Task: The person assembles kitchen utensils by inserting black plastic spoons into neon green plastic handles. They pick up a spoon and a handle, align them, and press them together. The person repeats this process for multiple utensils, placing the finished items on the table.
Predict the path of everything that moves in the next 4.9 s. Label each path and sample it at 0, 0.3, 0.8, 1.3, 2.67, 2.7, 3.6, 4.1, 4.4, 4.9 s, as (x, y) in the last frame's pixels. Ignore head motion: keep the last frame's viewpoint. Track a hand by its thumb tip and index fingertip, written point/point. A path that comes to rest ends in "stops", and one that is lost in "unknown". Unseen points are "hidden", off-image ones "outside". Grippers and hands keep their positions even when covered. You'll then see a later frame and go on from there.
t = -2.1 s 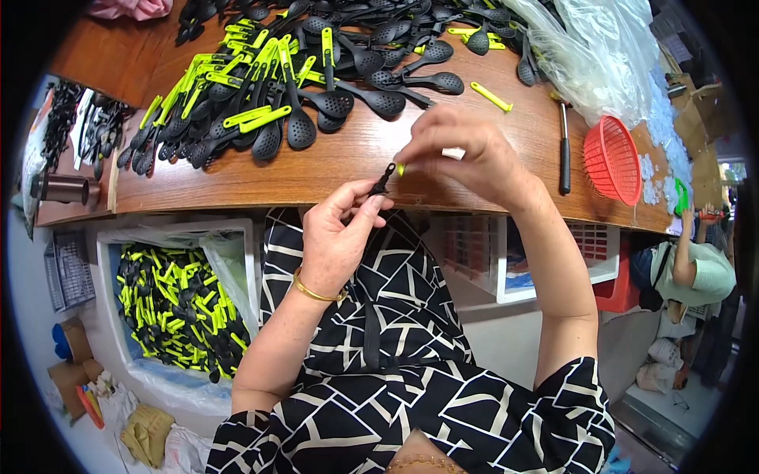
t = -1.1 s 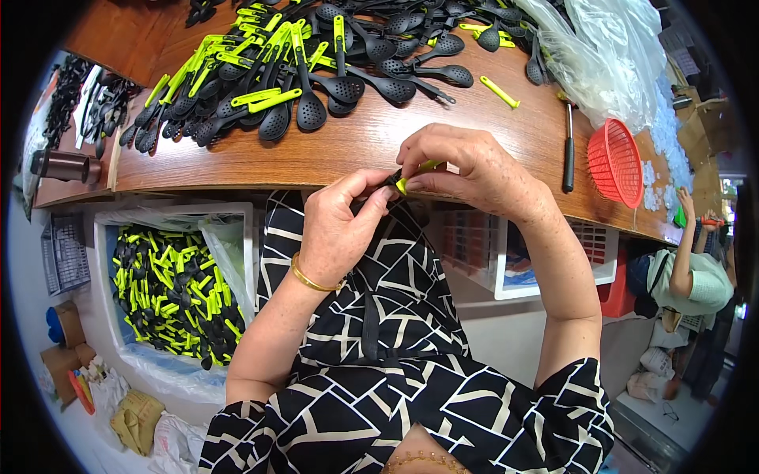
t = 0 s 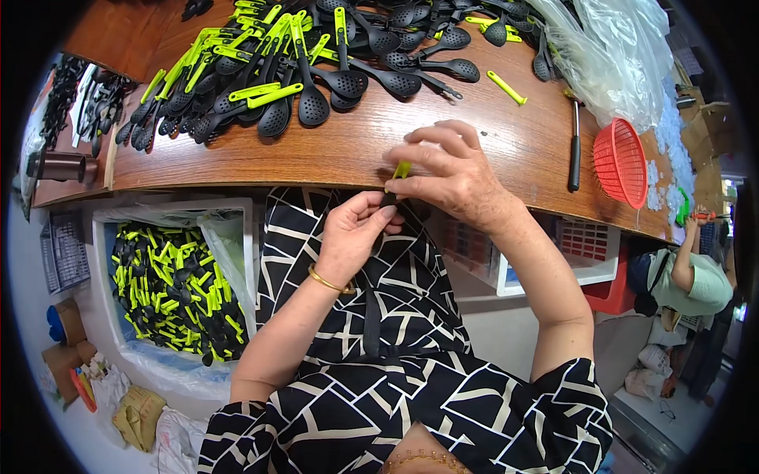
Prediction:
black slotted spoon: (387, 201) (389, 206) (294, 187) (196, 227) hidden hidden hidden hidden hidden hidden
neon green handle: (401, 173) (408, 175) (312, 143) (187, 195) hidden hidden hidden hidden hidden hidden
black slotted spoon: hidden hidden hidden hidden (424, 121) (425, 121) (420, 121) (429, 120) (427, 122) (413, 145)
neon green handle: (506, 88) (506, 88) (506, 88) (492, 88) (478, 74) (478, 74) (478, 74) (494, 75) (496, 76) (448, 125)
neon green handle: hidden hidden hidden hidden (499, 61) (499, 61) (512, 80) (480, 120) stops
left hand: (393, 208)/(399, 202) (393, 206)/(398, 202) (304, 192)/(312, 181) (202, 227)/(204, 217) (425, 128)/(435, 119) (427, 132)/(436, 121) (426, 121)/(439, 112) (431, 131)/(437, 120) (427, 131)/(434, 120) (416, 150)/(423, 129)
right hand: (415, 196)/(405, 184) (396, 203)/(394, 175) (507, 95)/(510, 77) (499, 88)/(500, 82) (491, 85)/(500, 76) (493, 86)/(502, 77) (476, 104)/(465, 97) (499, 82)/(506, 68) (490, 82)/(485, 68) (449, 133)/(445, 116)

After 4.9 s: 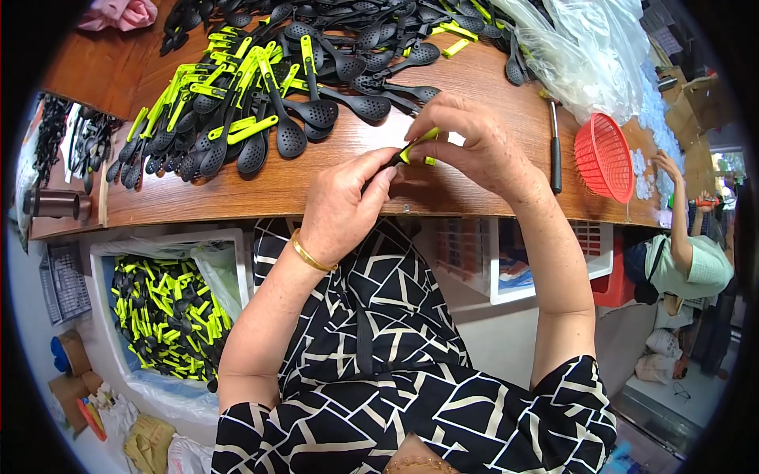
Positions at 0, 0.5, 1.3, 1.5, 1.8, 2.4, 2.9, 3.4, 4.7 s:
black slotted spoon: (385, 167) (375, 237) (376, 249) (368, 246) (372, 230) (370, 230) (370, 231) (366, 234) hidden
neon green handle: (419, 143) (396, 193) (393, 194) (387, 191) (392, 187) (381, 212) (393, 193) (391, 195) hidden
neon green handle: (431, 158) (431, 158) (437, 143) (411, 173) (381, 228) (370, 233) (369, 231) (382, 210) hidden
black slotted spoon: (413, 92) (413, 92) (413, 92) (413, 92) (413, 92) (413, 92) (413, 92) (413, 92) (338, 164)
left hand: (388, 172)/(394, 150) (380, 229)/(386, 227) (385, 234)/(389, 217) (377, 230)/(377, 215) (380, 226)/(380, 210) (388, 227)/(387, 216) (386, 229)/(385, 219) (385, 227)/(382, 217) (328, 166)/(340, 151)
right hand: (418, 152)/(413, 136) (405, 214)/(395, 205) (448, 139)/(432, 132) (432, 177)/(415, 162) (405, 209)/(400, 195) (402, 214)/(397, 199) (408, 212)/(402, 199) (394, 211)/(383, 186) (346, 202)/(349, 153)

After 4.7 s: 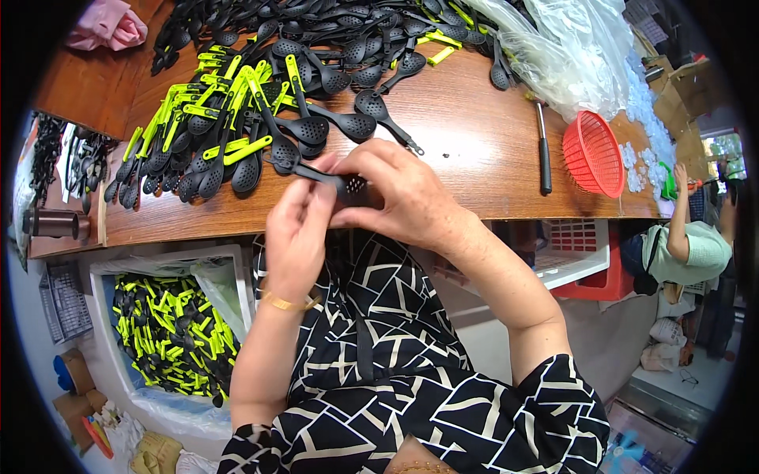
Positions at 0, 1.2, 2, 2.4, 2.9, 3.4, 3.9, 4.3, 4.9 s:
black slotted spoon: (332, 180) (380, 183) (371, 237) (378, 241) (370, 249) (355, 189) (358, 184) (346, 179) (330, 178)
neon green handle: (440, 55) (409, 168) (388, 206) (394, 201) (378, 197) (392, 156) (391, 146) (369, 132) (334, 112)
left hand: (323, 181)/(334, 166) (385, 187)/(391, 168) (372, 242)/(374, 232) (376, 238)/(380, 232) (373, 239)/(377, 224) (363, 191)/(367, 175) (365, 182)/(369, 168) (351, 172)/(355, 159) (329, 160)/(332, 144)
right hand: (342, 215)/(342, 168) (424, 163)/(415, 155) (392, 233)/(384, 222) (384, 237)/(385, 227) (453, 111)/(445, 92) (440, 46)/(421, 28) (469, 105)/(464, 87) (418, 69)/(400, 50) (403, 86)/(402, 82)

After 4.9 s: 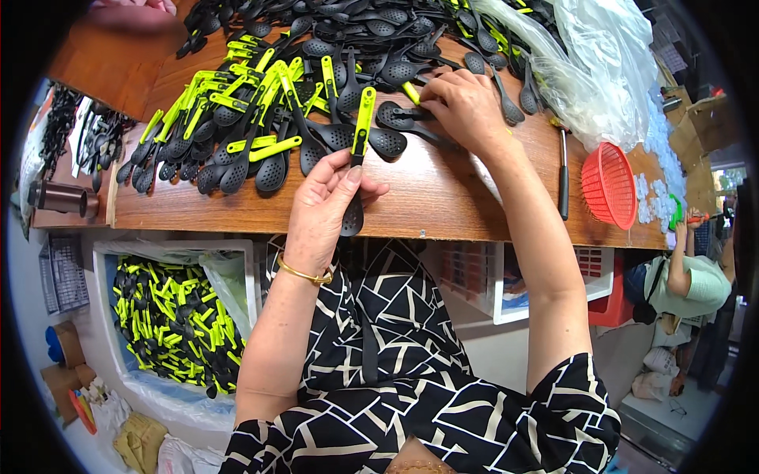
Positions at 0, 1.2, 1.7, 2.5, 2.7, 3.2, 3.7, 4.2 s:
black slotted spoon: (355, 187) (332, 165) stops
black slotted spoon: hidden hidden hidden (404, 169) (395, 165) (417, 182) (416, 222) (392, 253)
neon green handle: hidden (479, 110) (503, 130) (515, 140) (510, 127) (463, 173) (433, 218) (419, 221)
left hand: (355, 169)/(357, 152) (431, 186)/(437, 167) (415, 197)/(423, 175) (416, 168)/(424, 160) (409, 168)/(413, 158) (415, 197)/(426, 162) (406, 236)/(417, 202) (399, 255)/(402, 243)
right hand: (430, 100)/(429, 95) (491, 116)/(494, 108) (519, 116)/(530, 95) (508, 138)/(511, 124) (513, 133)/(512, 126) (466, 175)/(468, 161) (442, 216)/(440, 199) (415, 248)/(416, 237)

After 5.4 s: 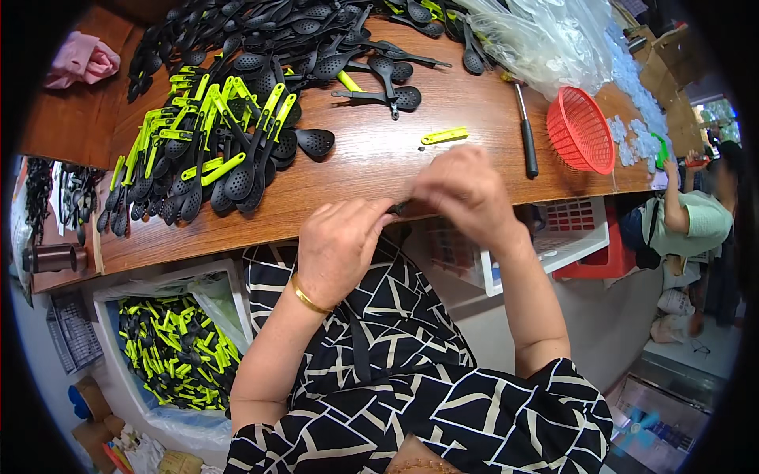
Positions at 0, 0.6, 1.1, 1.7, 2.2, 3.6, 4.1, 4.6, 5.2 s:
black slotted spoon: (396, 209) (369, 186) (365, 194) (349, 250) (342, 246) hidden hidden hidden hidden
neon green handle: (445, 136) (393, 161) (390, 160) (351, 220) (344, 219) (252, 153) stops
black slotted spoon: hidden hidden hidden hidden hidden (333, 142) (337, 158) (339, 163) (349, 253)
neon green handle: (349, 83) (349, 83) (349, 83) (349, 83) (349, 83) (378, 91) (379, 120) (373, 128) (365, 206)
left hand: (381, 224)/(385, 197) (368, 198)/(370, 184) (369, 200)/(371, 186) (353, 255)/(358, 241) (348, 242)/(351, 235) (339, 152)/(344, 131) (341, 168)/(340, 144) (343, 176)/(345, 148) (344, 256)/(373, 240)
right hand: (427, 192)/(417, 180) (395, 168)/(397, 124) (390, 168)/(390, 129) (356, 241)/(331, 203) (349, 237)/(333, 184) (419, 104)/(412, 95) (403, 111)/(403, 107) (359, 140)/(358, 129) (355, 226)/(338, 195)

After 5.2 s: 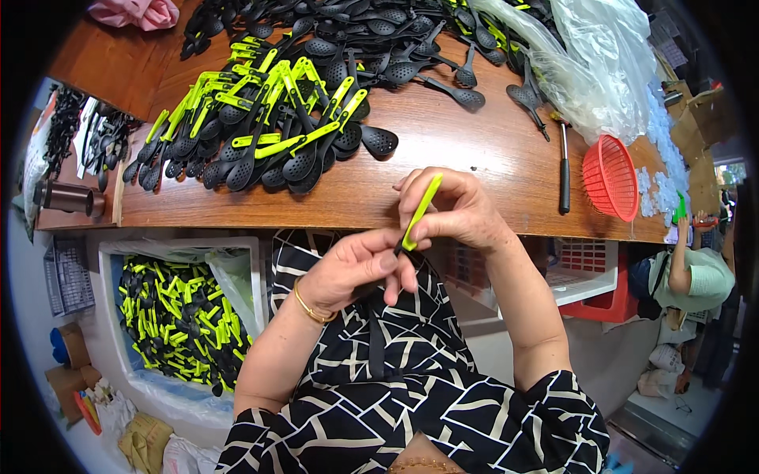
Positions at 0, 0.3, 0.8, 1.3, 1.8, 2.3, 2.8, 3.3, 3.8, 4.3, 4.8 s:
black slotted spoon: (396, 252) (373, 256) (371, 247) (377, 239) (355, 197) (347, 215) (350, 257) (351, 271) (348, 259) (348, 257) (353, 250)
neon green handle: (421, 211) (376, 221) (386, 221) (406, 201) (412, 163) (415, 184) (419, 224) (378, 235) (349, 225) (350, 236) (351, 209)
left hand: (393, 254)/(418, 244) (378, 253)/(374, 233) (378, 246)/(383, 237) (380, 244)/(382, 218) (371, 203)/(373, 178) (370, 218)/(371, 196) (365, 259)/(365, 234) (363, 269)/(370, 259) (352, 247)/(364, 249) (347, 245)/(363, 255) (352, 238)/(374, 248)
right hand: (408, 228)/(397, 195) (374, 238)/(364, 181) (377, 235)/(375, 179) (385, 222)/(399, 156) (400, 171)/(392, 166) (402, 184)/(408, 156) (396, 234)/(405, 192) (361, 259)/(359, 192) (353, 231)/(346, 195) (362, 240)/(360, 227) (350, 225)/(350, 203)

